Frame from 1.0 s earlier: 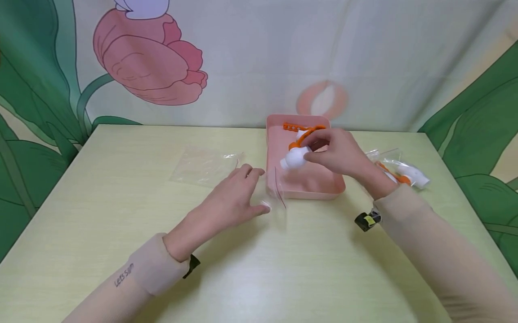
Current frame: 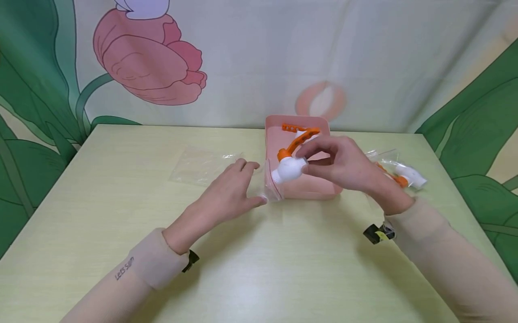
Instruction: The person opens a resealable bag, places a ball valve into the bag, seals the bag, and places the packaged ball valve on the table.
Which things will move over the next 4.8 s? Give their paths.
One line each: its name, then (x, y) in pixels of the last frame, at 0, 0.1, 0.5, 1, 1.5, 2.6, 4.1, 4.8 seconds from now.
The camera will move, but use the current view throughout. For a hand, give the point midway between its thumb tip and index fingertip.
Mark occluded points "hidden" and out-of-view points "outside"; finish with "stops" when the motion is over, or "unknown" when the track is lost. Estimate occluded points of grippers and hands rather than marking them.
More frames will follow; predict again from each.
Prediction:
white ball valve with orange handle: (290, 165) (289, 167) (285, 171) (282, 173) (280, 171) (277, 177) (276, 185) (276, 192)
clear resealable bag with red strip: (267, 184) (267, 184) (267, 182) (267, 182) (267, 183) (271, 183) (277, 185) (276, 190)
left hand: (256, 181) (256, 181) (259, 178) (261, 179) (269, 180) (271, 177) (279, 179) (281, 177)
right hand: (290, 164) (289, 165) (285, 170) (284, 172) (282, 172) (276, 178) (282, 165) (280, 165)

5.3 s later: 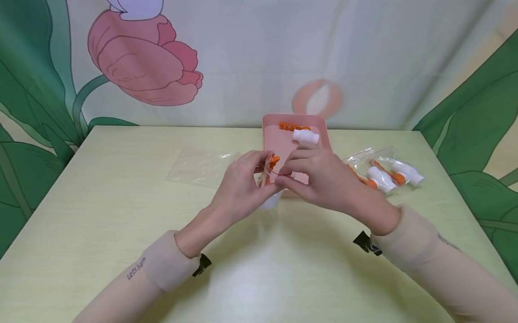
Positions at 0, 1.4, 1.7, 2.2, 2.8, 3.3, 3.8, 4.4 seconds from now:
white ball valve with orange handle: (270, 192) (283, 192) (281, 190) (280, 185) (282, 184) (283, 184) (281, 186) (288, 186)
clear resealable bag with red strip: (270, 188) (282, 184) (281, 181) (282, 176) (284, 173) (284, 175) stops
left hand: (273, 171) (263, 160) (263, 157) (264, 155) (262, 150) (261, 153) (264, 154) (267, 155)
right hand: (272, 180) (283, 166) (287, 164) (290, 161) (294, 156) (296, 153) (292, 161) (293, 162)

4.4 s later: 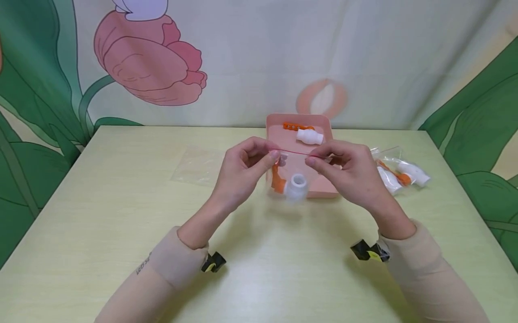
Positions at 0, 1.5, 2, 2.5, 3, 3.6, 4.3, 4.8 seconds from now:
left hand: (272, 154) (274, 155) (274, 158) (277, 161) (283, 161) (287, 165) (286, 166) (278, 164)

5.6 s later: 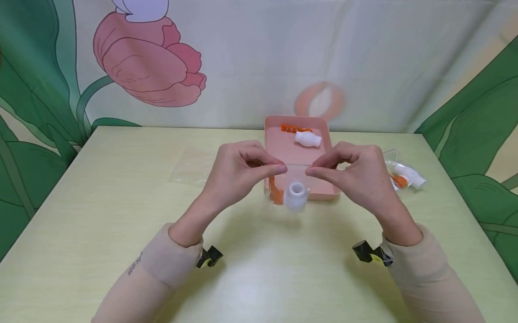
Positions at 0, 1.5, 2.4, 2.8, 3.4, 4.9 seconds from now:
white ball valve with orange handle: (291, 195) (289, 172) (296, 173) (307, 169) (335, 164) (361, 179)
clear resealable bag with red strip: (292, 187) (284, 161) (290, 161) (300, 158) (328, 154) (356, 172)
bagged white and orange ball valve: (377, 180) (377, 180) (377, 180) (377, 180) (377, 180) (381, 167)
left hand: (274, 169) (260, 145) (262, 146) (259, 148) (264, 175) (261, 197)
right hand: (300, 171) (274, 169) (281, 169) (292, 167) (319, 163) (342, 181)

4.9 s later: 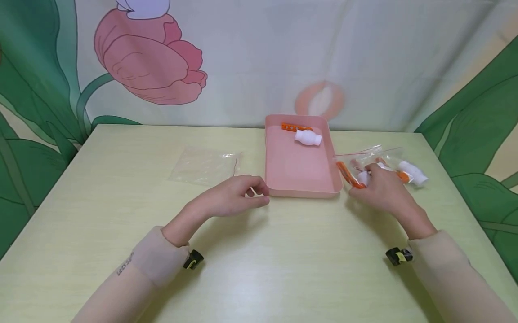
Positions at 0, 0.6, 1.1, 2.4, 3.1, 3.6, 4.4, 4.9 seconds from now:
white ball valve with orange handle: (361, 178) (361, 162) (360, 159) (366, 162) stops
clear resealable bag with red strip: (356, 170) (357, 155) (355, 153) (361, 156) stops
clear resealable bag with red strip: (205, 167) (205, 167) (205, 167) (205, 167) (206, 165) (207, 165) (221, 167) (244, 173)
bagged white and orange ball valve: (382, 165) (388, 156) stops
bagged white and orange ball valve: (406, 170) (414, 167) stops
left hand: (262, 195) (262, 196) (261, 197) (239, 172) (233, 174) (228, 181) (229, 176) (235, 178)
right hand: (343, 179) (341, 165) (343, 157) (341, 163) (331, 171) (325, 174) (314, 181) (302, 185)

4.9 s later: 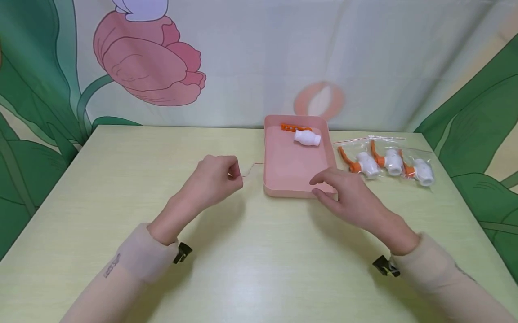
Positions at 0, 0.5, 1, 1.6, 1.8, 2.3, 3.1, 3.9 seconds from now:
clear resealable bag with red strip: (240, 175) (250, 183) (263, 195) (272, 203) (273, 204) (269, 208) (259, 214) (259, 213)
left hand: (234, 179) (238, 183) (251, 193) (262, 198) (268, 201) (274, 207) (270, 202) (271, 200)
right hand: (301, 186) (288, 190) (275, 195) (274, 202) (274, 203) (278, 202) (277, 206) (283, 202)

